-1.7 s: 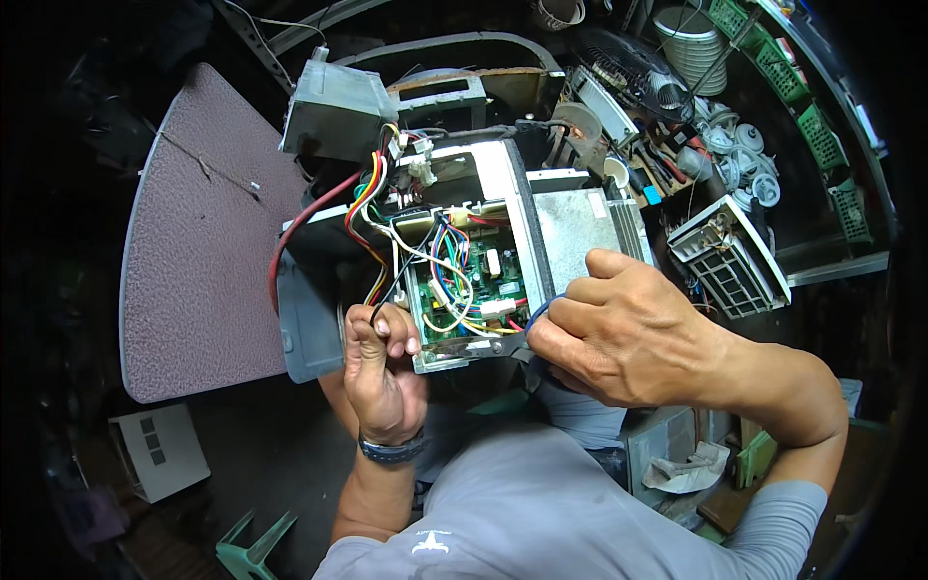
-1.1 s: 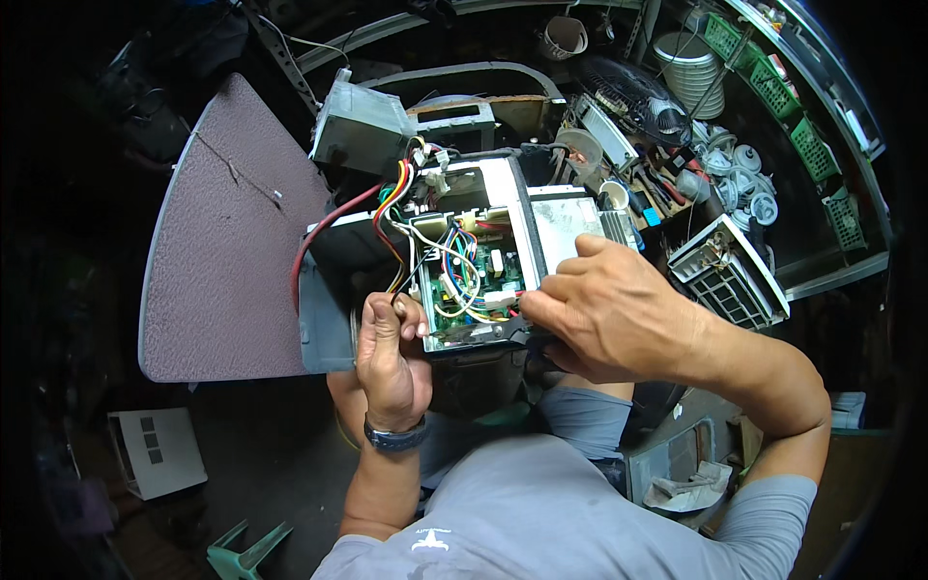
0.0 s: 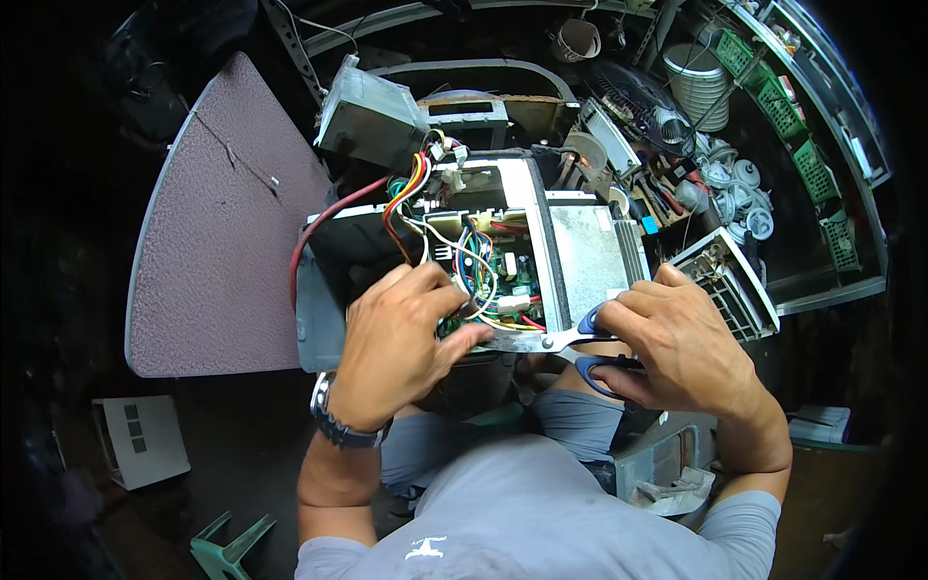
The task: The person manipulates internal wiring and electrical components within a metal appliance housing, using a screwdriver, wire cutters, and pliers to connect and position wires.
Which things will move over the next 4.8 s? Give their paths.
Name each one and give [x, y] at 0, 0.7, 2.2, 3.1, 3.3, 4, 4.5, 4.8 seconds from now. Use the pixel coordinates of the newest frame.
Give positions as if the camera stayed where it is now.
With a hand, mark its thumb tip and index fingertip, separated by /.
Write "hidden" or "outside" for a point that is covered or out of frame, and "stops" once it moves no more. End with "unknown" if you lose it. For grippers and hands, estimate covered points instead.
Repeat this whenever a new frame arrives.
blue-handled scissors: [574, 342] [532, 330] [690, 341] hidden hidden [653, 382] stops
pliers with teal-grey handles: hidden hidden hidden hidden hidden hidden [724, 241] [565, 308]
bunch of black and white wires: [432, 261] [421, 270] [416, 266] [427, 294] [434, 301] [447, 295] [454, 272] [430, 269]
left hand: [480, 328]/[459, 308] [426, 288]/[437, 295] [397, 298]/[411, 292] [437, 343]/[431, 320] [440, 345]/[436, 323] [438, 338]/[438, 313] [446, 297]/[448, 291] [433, 294]/[436, 288]
right hand: [602, 369]/[615, 333] [565, 362]/[578, 329] [677, 345]/[686, 348] [606, 262]/[620, 244] [605, 265]/[617, 245] [607, 251]/[606, 248] [724, 295]/[725, 262] [657, 326]/[633, 295]

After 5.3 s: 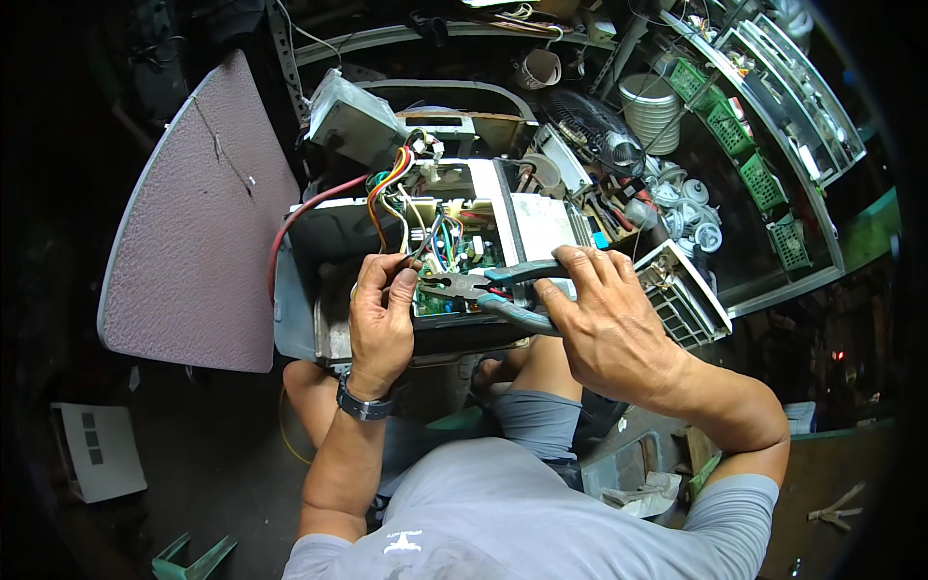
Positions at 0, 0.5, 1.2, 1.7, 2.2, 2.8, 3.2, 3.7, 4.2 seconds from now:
pliers with teal-grey handles: [490, 289] [482, 296] [472, 312] [472, 306] [467, 315] [468, 312] [469, 313] [476, 301] [480, 266]
bunch of black and white wires: [406, 249] [407, 253] [398, 248] [405, 227] [421, 244] [415, 203] [413, 204] [433, 248] [426, 252]
left hand: [412, 269]/[416, 265] [411, 272]/[412, 269] [393, 269]/[403, 259] [416, 262]/[424, 256] [414, 263]/[422, 254] [411, 200]/[406, 193] [411, 200]/[408, 198] [435, 250]/[437, 236] [421, 264]/[423, 253]
right hand: [563, 326]/[552, 278] [543, 335]/[544, 311] [523, 352]/[521, 334] [517, 379]/[514, 344] [512, 384]/[505, 353] [518, 378]/[508, 353] [516, 373]/[512, 351] [528, 375]/[532, 335] [545, 285]/[544, 263]

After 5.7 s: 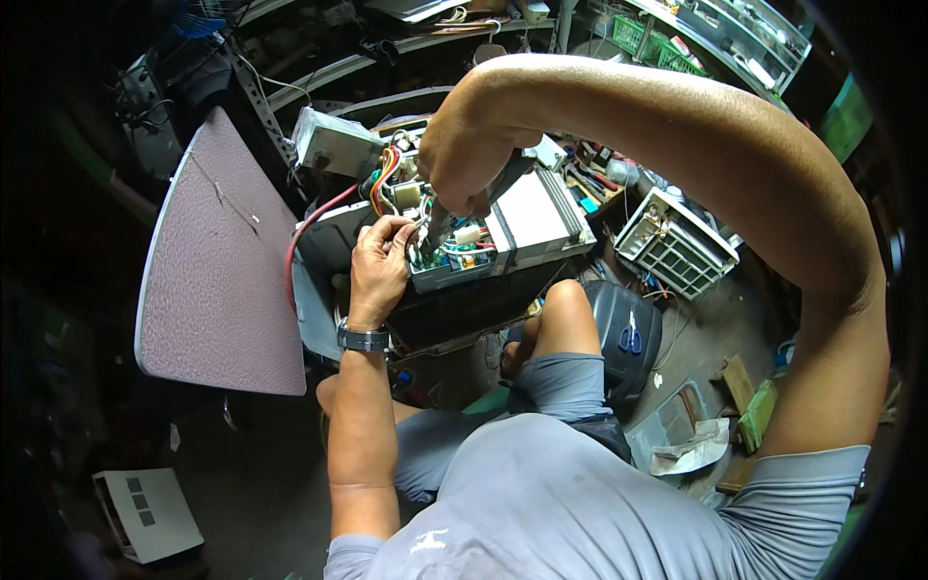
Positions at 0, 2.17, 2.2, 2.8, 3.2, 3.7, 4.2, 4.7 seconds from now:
pliers with teal-grey handles: [439, 222] [465, 260] [466, 261] [467, 267] [465, 267] [467, 265] [507, 207] [456, 173]
bunch of black and white wires: [416, 223] [416, 222] [417, 223] [407, 227] [402, 223] [415, 228] [408, 237] [403, 237]
left hand: [412, 227]/[413, 227] [408, 222]/[413, 227] [407, 222]/[413, 227] [396, 221]/[407, 230] [391, 221]/[405, 228] [410, 232]/[413, 226] [415, 254]/[402, 243] [395, 257]/[401, 240]
right hand: [476, 208]/[473, 207] [519, 305]/[501, 274] [519, 306]/[501, 275] [517, 312]/[498, 283] [517, 316]/[495, 287] [517, 304]/[498, 278] [569, 263]/[534, 222] [501, 234]/[484, 189]

